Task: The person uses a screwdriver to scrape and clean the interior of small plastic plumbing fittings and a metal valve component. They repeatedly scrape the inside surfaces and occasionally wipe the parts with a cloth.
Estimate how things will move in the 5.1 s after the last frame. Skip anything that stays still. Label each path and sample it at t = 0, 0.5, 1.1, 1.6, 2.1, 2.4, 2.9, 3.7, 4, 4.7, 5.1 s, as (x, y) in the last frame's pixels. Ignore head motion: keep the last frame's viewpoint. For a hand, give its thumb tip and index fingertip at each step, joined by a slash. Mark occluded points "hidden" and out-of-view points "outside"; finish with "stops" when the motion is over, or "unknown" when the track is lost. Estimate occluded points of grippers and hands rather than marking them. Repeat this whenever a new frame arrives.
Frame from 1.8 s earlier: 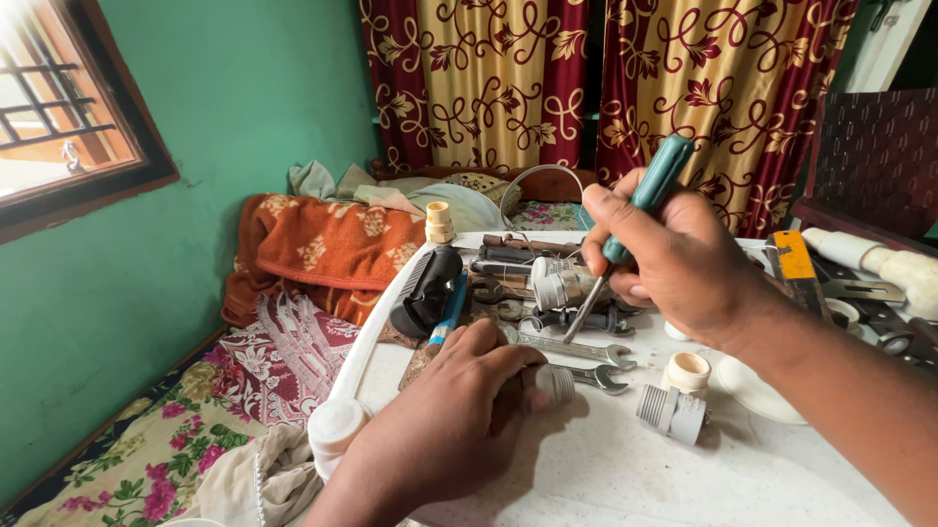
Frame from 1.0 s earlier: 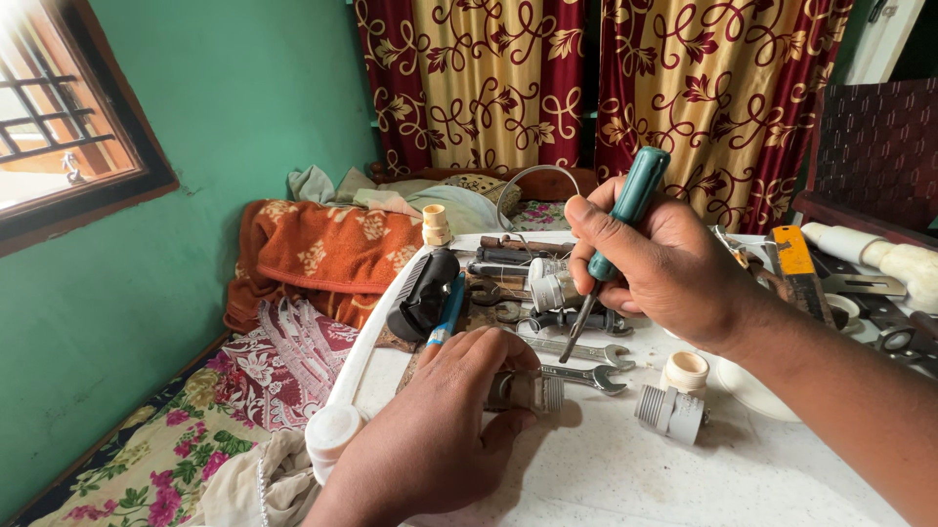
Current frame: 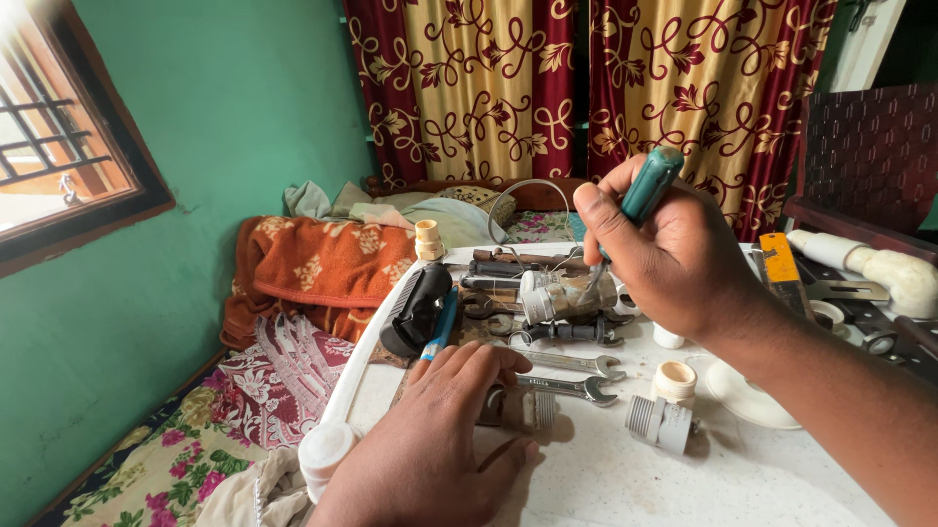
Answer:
green-handled screwdriver: (619, 234) (722, 182) (722, 194) (723, 194) (725, 197) (752, 177) (754, 149) (691, 173) (633, 226) (607, 255) (608, 255)
black plastic tap valve: (569, 332) (569, 332) (569, 332) (600, 336) (602, 343) (613, 307) (575, 210) (574, 174) (526, 182) (494, 204) (493, 198)
left hand: (531, 456)/(515, 377) (555, 456)/(535, 383) (606, 439)/(579, 383) (580, 331)/(575, 327) (615, 359)/(586, 348) (639, 317)/(616, 314) (587, 193)/(592, 217) (552, 144)/(552, 160) (513, 142)/(519, 155) (459, 159)/(497, 189) (501, 163)/(498, 182)
right hand: (586, 202)/(595, 221) (690, 111)/(688, 174) (700, 116)/(699, 202) (703, 109)/(701, 194) (705, 114)/(706, 203) (782, 65)/(732, 161) (807, 76)/(797, 131) (686, 182)/(679, 169) (635, 206)/(617, 220) (615, 238)/(600, 242) (614, 242)/(602, 246)

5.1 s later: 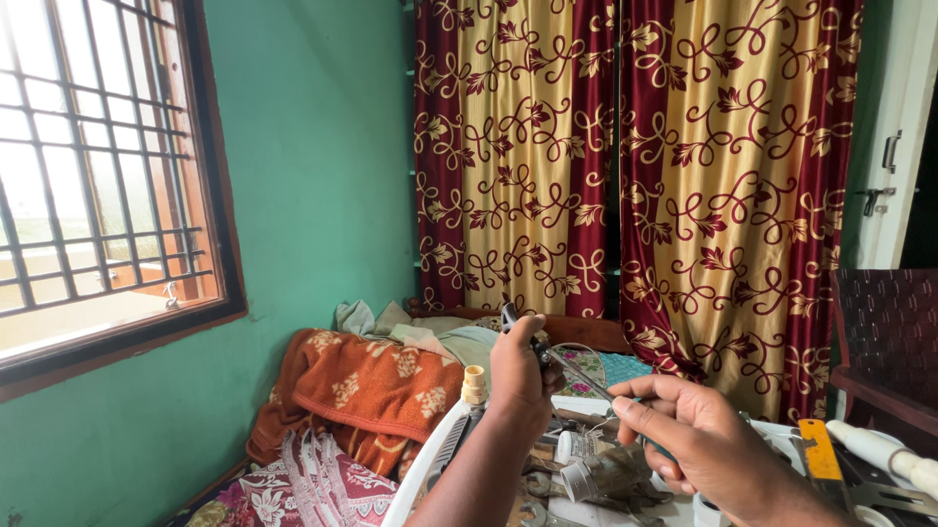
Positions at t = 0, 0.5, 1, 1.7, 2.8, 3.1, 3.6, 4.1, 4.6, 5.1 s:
green-handled screwdriver: (624, 408) (622, 409) (622, 409) (616, 414) (621, 414) (621, 415) (614, 412) (622, 420) (607, 419) (609, 403)
black plastic tap valve: (526, 335) (528, 339) (523, 340) (520, 330) (518, 329) (516, 327) (511, 329) (513, 330) (507, 333) (499, 331)
left hand: (535, 317)/(532, 331) (538, 319)/(553, 325) (535, 324)/(547, 326) (537, 323)/(544, 336) (531, 318)/(540, 337) (529, 319)/(540, 337) (523, 321)/(530, 335) (525, 320)/(531, 336) (518, 319)/(525, 333) (510, 316)/(518, 330)
right hand: (628, 399)/(620, 398) (627, 399)/(617, 398) (626, 400)/(616, 400) (611, 407)/(602, 421) (605, 421)/(612, 396) (600, 423)/(610, 394) (600, 431)/(603, 391) (623, 408)/(621, 444) (605, 417)/(627, 465) (608, 424)/(612, 388)

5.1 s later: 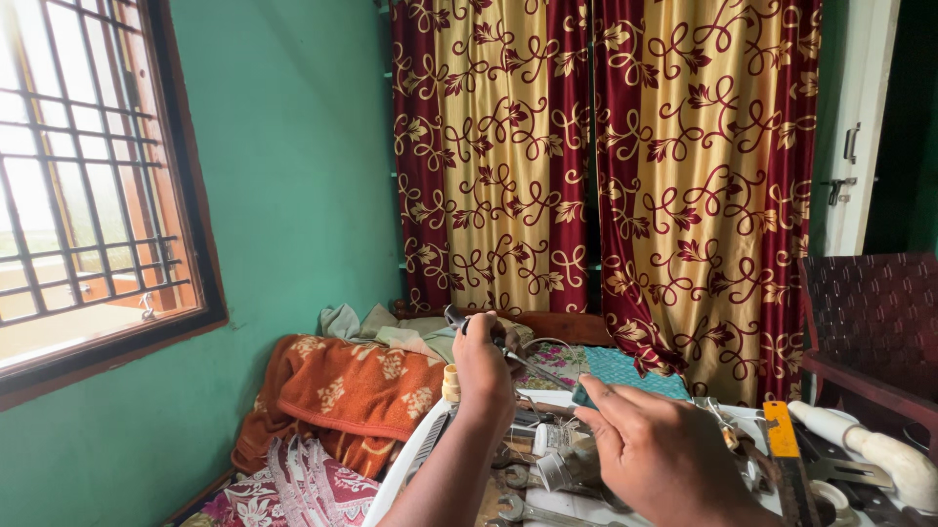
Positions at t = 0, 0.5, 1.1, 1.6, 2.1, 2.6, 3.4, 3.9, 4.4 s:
green-handled screwdriver: (585, 395) (587, 404) (587, 396) (588, 398) (582, 385) (587, 387) (584, 374) (582, 384) (574, 386)
right hand: (583, 416)/(587, 380) (597, 382)/(600, 412) (581, 410)/(590, 384) (596, 400)/(626, 429) (584, 407)/(589, 374) (584, 388)/(593, 372) (590, 388)/(594, 366) (611, 398)/(618, 424) (582, 412)/(585, 381)

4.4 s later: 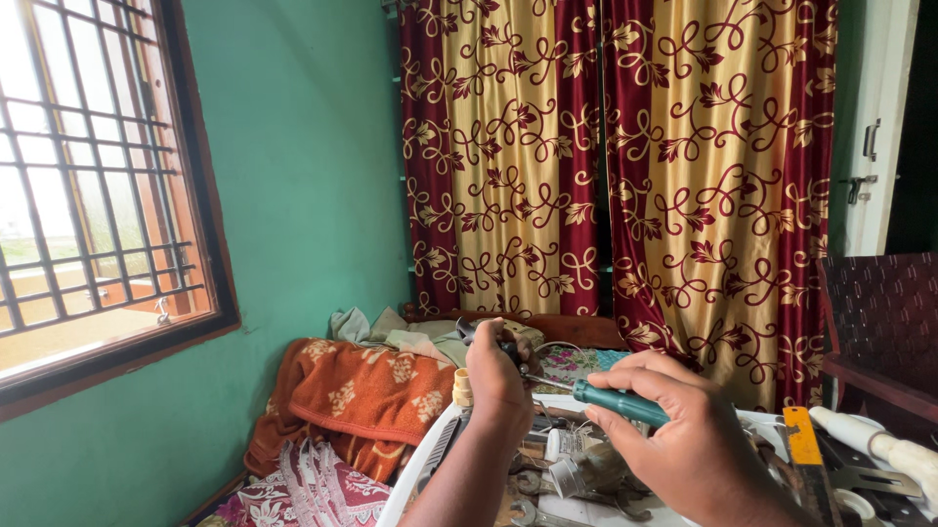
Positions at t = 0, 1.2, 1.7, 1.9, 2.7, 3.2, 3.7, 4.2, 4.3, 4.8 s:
green-handled screwdriver: (586, 391) (611, 454) (601, 480) (599, 483) (593, 485) (594, 488) (598, 477) (698, 363) (712, 359) (714, 360)
black plastic tap valve: (488, 340) (494, 349) (499, 332) (503, 330) (510, 333) (514, 328) (529, 328) (547, 330) (560, 336) (576, 344)
left hand: (496, 321)/(507, 337) (497, 330)/(506, 346) (502, 305)/(510, 327) (510, 308)/(521, 327) (505, 311)/(520, 324) (495, 309)/(536, 313) (537, 311)/(555, 324) (547, 312)/(570, 331) (559, 318)/(586, 332) (575, 338)/(591, 334)
right hand: (595, 417)/(597, 385) (595, 515)/(588, 455) outside/(593, 487) outside/(594, 495) (587, 505)/(583, 459) (600, 518)/(598, 490) (609, 515)/(605, 488) (633, 382)/(680, 393) (641, 372)/(687, 383) (638, 364)/(686, 383)

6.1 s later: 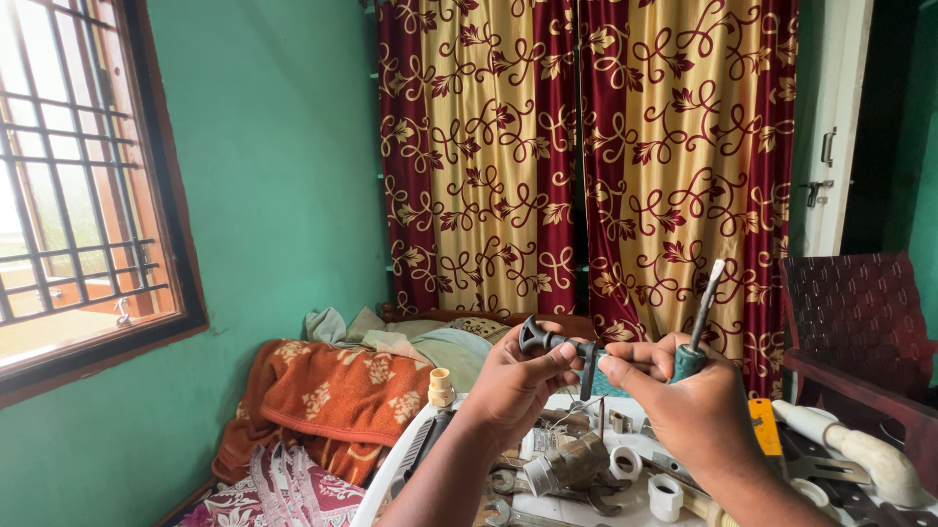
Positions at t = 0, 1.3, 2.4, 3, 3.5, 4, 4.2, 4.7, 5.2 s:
green-handled screwdriver: (689, 360) (677, 361) (674, 364) (667, 365) (666, 365) (664, 369) (660, 371) (648, 375) (663, 369)
left hand: (568, 348)/(559, 329) (575, 353)/(560, 339) (572, 354)/(555, 330) (586, 367)/(560, 334) (582, 366)/(560, 335) (585, 369)/(555, 334) (587, 373)/(557, 337) (589, 377)/(561, 336) (581, 355)/(563, 337)
right hand: (615, 365)/(660, 381) (624, 369)/(615, 360) (609, 368)/(616, 361) (611, 367)/(608, 364) (605, 367)/(603, 369) (610, 368)/(607, 368) (613, 367)/(611, 374) (613, 367)/(619, 385) (617, 367)/(619, 389)

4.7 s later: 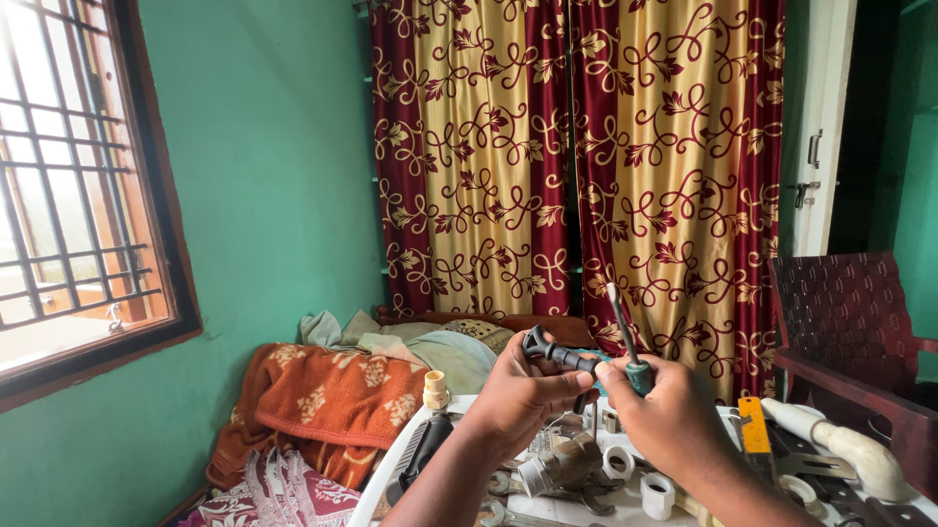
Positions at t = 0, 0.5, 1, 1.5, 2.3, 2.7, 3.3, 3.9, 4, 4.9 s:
green-handled screwdriver: (639, 375) (653, 368) (602, 381) (595, 387) (591, 402) (587, 396) (576, 407) (576, 397) stops
black plastic tap valve: (560, 356) (559, 354) (506, 335) (501, 333) (495, 335) (488, 335) (480, 332) stops
left hand: (581, 377)/(552, 337) (573, 356)/(555, 337) (504, 328)/(490, 320) (496, 318)/(490, 320) (490, 318)/(488, 317) (477, 316)/(476, 314) (478, 321)/(471, 312) stops
right hand: (605, 367)/(611, 385) (608, 367)/(610, 388) (594, 371)/(594, 380) (582, 387)/(584, 385) (572, 417)/(580, 388) (573, 409)/(587, 387) (573, 404)/(580, 418) (569, 414)/(583, 394) (565, 414)/(584, 407) (565, 411)/(588, 391)

